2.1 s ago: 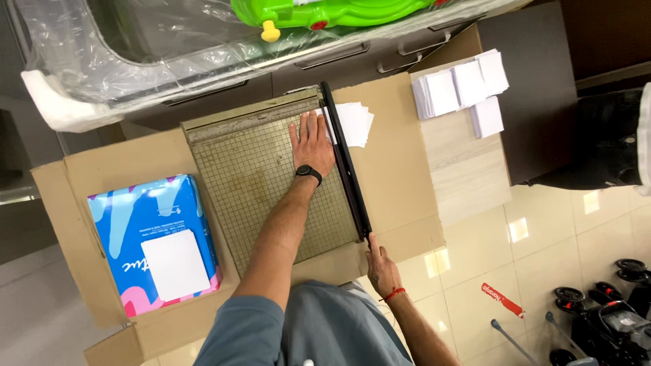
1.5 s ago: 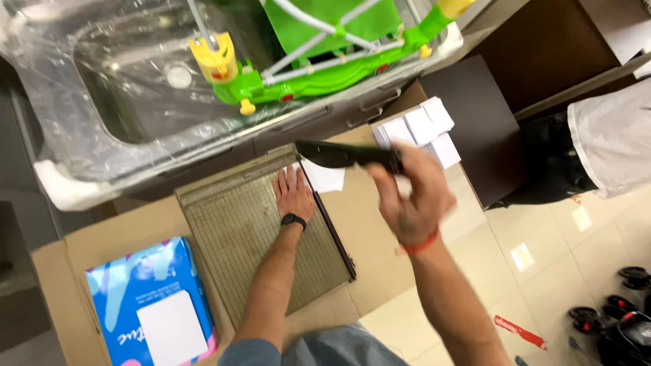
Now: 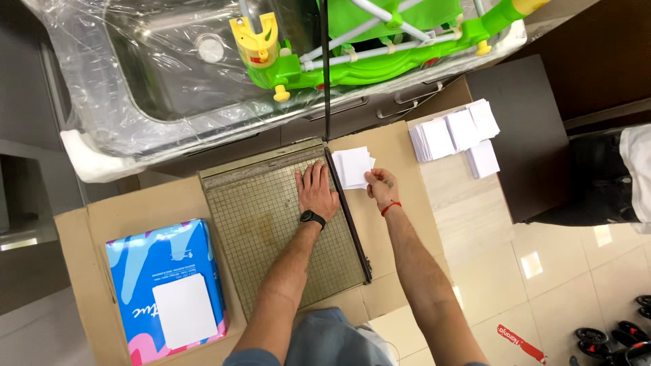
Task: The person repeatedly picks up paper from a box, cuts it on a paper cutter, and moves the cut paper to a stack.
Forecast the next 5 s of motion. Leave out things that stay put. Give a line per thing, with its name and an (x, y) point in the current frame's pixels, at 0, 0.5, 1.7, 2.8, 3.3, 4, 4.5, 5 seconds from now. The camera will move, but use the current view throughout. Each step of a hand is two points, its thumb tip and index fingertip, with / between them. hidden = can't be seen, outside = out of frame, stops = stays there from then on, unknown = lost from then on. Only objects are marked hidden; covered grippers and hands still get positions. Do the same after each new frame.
left hand: (330, 188)/(326, 163) (331, 195)/(327, 171) outside (182, 342)/(179, 338) (180, 342)/(176, 339) (185, 340)/(179, 340) (186, 338)/(180, 338) (187, 336)/(179, 335)
right hand: (366, 171)/(367, 172) (398, 254)/(403, 259) (268, 356)/(266, 351) (195, 332)/(192, 317) (195, 332)/(193, 315) stops

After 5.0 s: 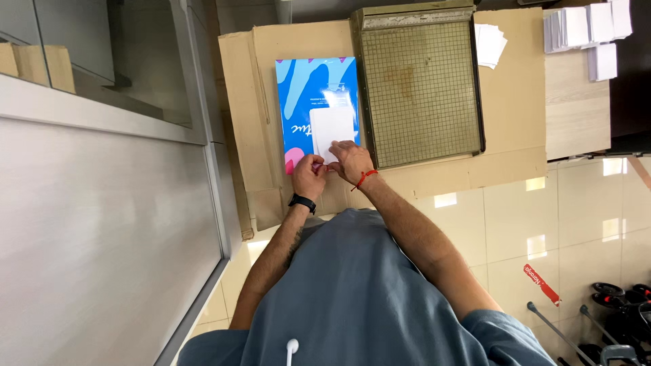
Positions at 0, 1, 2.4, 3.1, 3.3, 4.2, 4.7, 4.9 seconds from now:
white rectangular paper sheets: (333, 134) (333, 134) (332, 133) (332, 132) (332, 133) (449, 154) (457, 132) (460, 132)
left hand: (325, 165)/(322, 160) (322, 166)/(320, 159) (326, 165)/(321, 158) (323, 173)/(326, 157) (323, 176)/(327, 154) (423, 150)/(429, 145) (441, 137)/(444, 133) (445, 138)/(442, 137)
right hand: (329, 167)/(330, 152) (329, 164)/(330, 151) (329, 162)/(329, 151) (330, 164)/(329, 154) (330, 161)/(330, 155) (479, 153)/(478, 149) (473, 132)/(471, 130) (476, 131)/(472, 128)

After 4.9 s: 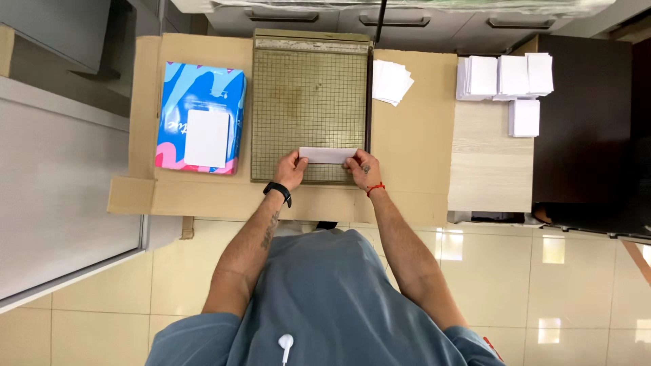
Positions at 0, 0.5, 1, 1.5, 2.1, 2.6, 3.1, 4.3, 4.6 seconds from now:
black paper cutter blade arm: (381, 15) (381, 15) (381, 15) (381, 15) (381, 15) (381, 15) (381, 15) outside outside
white rectangular paper sheets: (328, 156) (330, 148) (358, 141) (366, 90) (370, 70) (369, 71) (367, 72) (374, 57) (372, 60)
left hand: (307, 158)/(307, 157) (311, 155)/(310, 165) (346, 143)/(339, 150) (350, 101)/(353, 85) (358, 78)/(358, 64) (357, 75)/(358, 62) (359, 78)/(358, 66) (366, 60)/(370, 40) (369, 63)/(369, 46)
right hand: (348, 158)/(345, 154) (361, 154)/(361, 149) (375, 149)/(376, 151) (384, 98)/(385, 97) (382, 79)/(383, 85) (377, 87)/(378, 94) (373, 87)/(374, 95) outside outside

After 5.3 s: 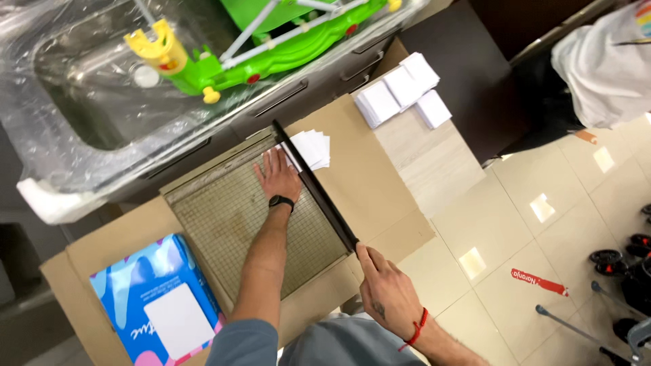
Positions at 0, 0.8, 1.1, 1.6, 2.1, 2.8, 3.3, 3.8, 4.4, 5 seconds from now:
black paper cutter blade arm: (325, 203) (323, 202) (324, 203) (325, 196) (327, 198) (293, 100) (216, 8) (250, 81) stops
white rectangular paper sheets: (289, 156) (285, 157) (282, 159) (283, 157) (283, 160) (272, 156) (273, 154) (278, 156) (302, 158) hidden
left hand: (292, 164)/(279, 147) (294, 166)/(282, 148) (291, 168)/(281, 151) (292, 166)/(281, 148) (291, 169)/(281, 153) (289, 161)/(276, 148) (276, 162)/(268, 144) (278, 169)/(270, 150) (295, 165)/(283, 151) (313, 172)/(299, 139)
right hand: (368, 280)/(359, 246) (351, 280)/(351, 255) (352, 280)/(353, 257) (358, 274)/(357, 250) (358, 266)/(357, 243) (282, 89)/(292, 53) outside (231, 10)/outside (319, 159)/(318, 160) (370, 191)/(370, 191)

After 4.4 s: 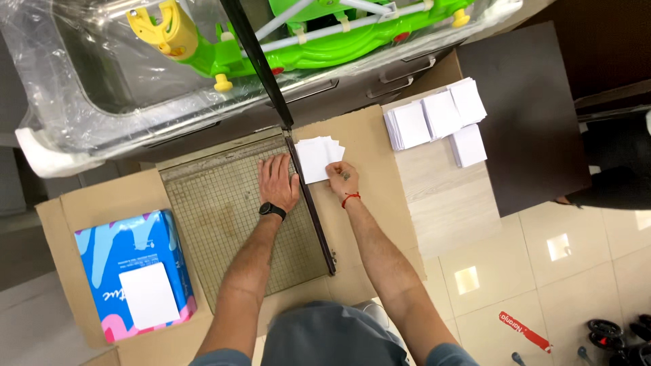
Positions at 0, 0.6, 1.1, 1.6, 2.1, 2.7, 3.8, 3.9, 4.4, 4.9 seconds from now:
bunch of small white paper slips: (321, 157) (321, 160) (385, 235) (413, 279) (414, 278) (282, 289) (258, 275) (261, 269) (253, 279) (260, 263)
left hand: (297, 171)/(289, 153) (318, 177)/(312, 140) (381, 247)/(377, 217) (409, 280)/(408, 254) (394, 302)/(395, 271) (280, 291)/(267, 258) (237, 274)/(239, 270) (236, 270)/(242, 264) (233, 277)/(243, 272) (254, 268)/(254, 253)
right hand: (327, 166)/(326, 167) (370, 215)/(371, 214) (409, 278)/(412, 287) (412, 277)/(413, 274) (418, 278)/(421, 276) (295, 293)/(292, 289) (264, 273)/(263, 264) (266, 268)/(266, 257) (252, 270)/(258, 261) (261, 267)/(262, 253)

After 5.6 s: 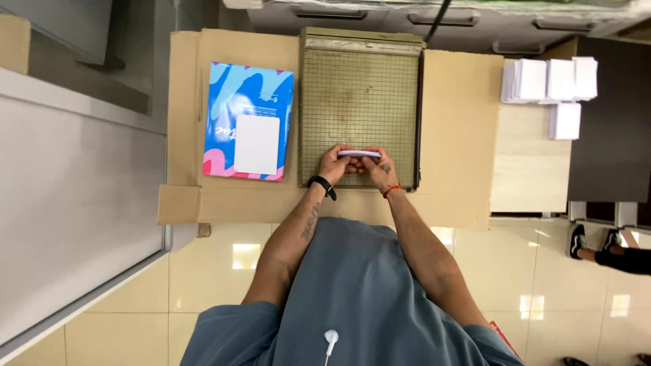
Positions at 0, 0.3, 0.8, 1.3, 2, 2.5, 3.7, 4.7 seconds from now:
bunch of small white paper slips: (359, 154) (359, 156) (361, 155) (361, 150) (362, 150) (351, 156) (346, 158) (342, 145)
left hand: (348, 155)/(355, 147) (353, 156)/(359, 149) (352, 157)/(358, 149) (358, 151)/(356, 143) (357, 154)/(351, 152) (339, 154)/(339, 153) (343, 158)/(347, 150) (348, 145)/(326, 122)
right hand: (365, 156)/(365, 147) (364, 161)/(359, 154) (364, 157)/(361, 149) (363, 157)/(362, 153) (364, 150)/(361, 146) (356, 158)/(357, 149) (352, 161)/(351, 151) (356, 156)/(351, 150)

